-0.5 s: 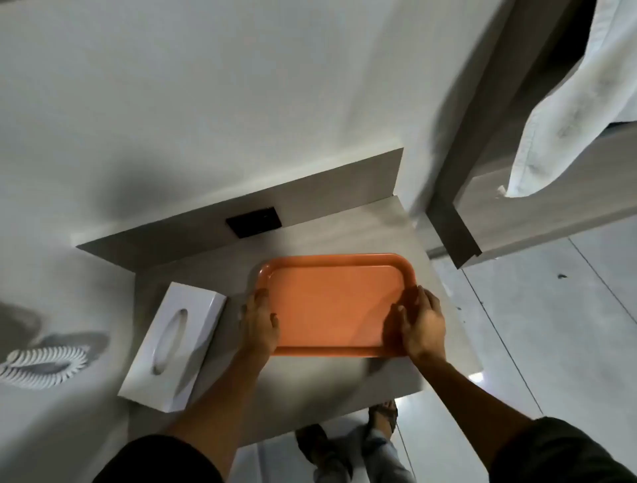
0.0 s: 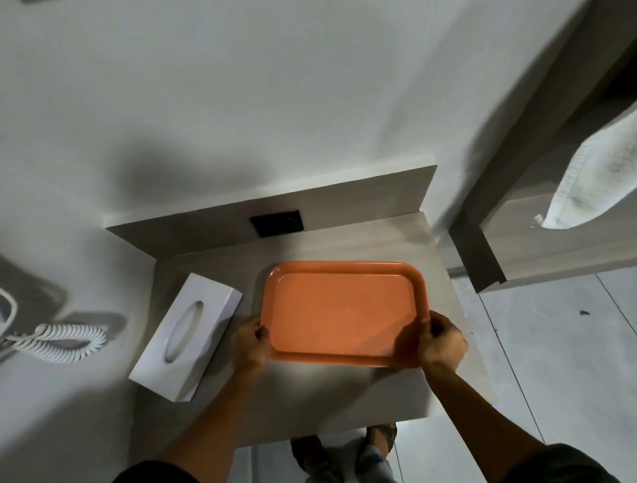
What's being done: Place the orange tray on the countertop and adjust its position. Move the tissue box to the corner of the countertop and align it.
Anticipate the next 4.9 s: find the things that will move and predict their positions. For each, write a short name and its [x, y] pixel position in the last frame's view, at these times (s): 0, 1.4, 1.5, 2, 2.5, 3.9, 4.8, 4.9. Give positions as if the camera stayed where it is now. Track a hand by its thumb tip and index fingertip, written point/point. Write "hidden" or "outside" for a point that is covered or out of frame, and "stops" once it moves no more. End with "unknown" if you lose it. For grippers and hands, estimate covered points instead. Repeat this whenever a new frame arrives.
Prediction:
orange plastic tray: [344, 314] [325, 288] [325, 288] [320, 273] [315, 271] stops
white tissue box: [185, 333] [185, 333] [185, 333] [185, 333] [185, 333] [175, 301] [168, 290] [169, 292]
left hand: [263, 329]/[270, 334] [313, 369]/[295, 333] [313, 373]/[297, 336] [308, 354]/[292, 321] [282, 339]/[270, 312] [202, 315]/[143, 315] [201, 323]/[159, 308] [201, 333]/[161, 320]
right hand: [426, 320]/[425, 320] [346, 363]/[334, 333] [349, 366]/[337, 335] [339, 350]/[337, 314] [325, 347]/[317, 311] [230, 389]/[228, 353] [220, 360]/[215, 330] [203, 332]/[199, 302]

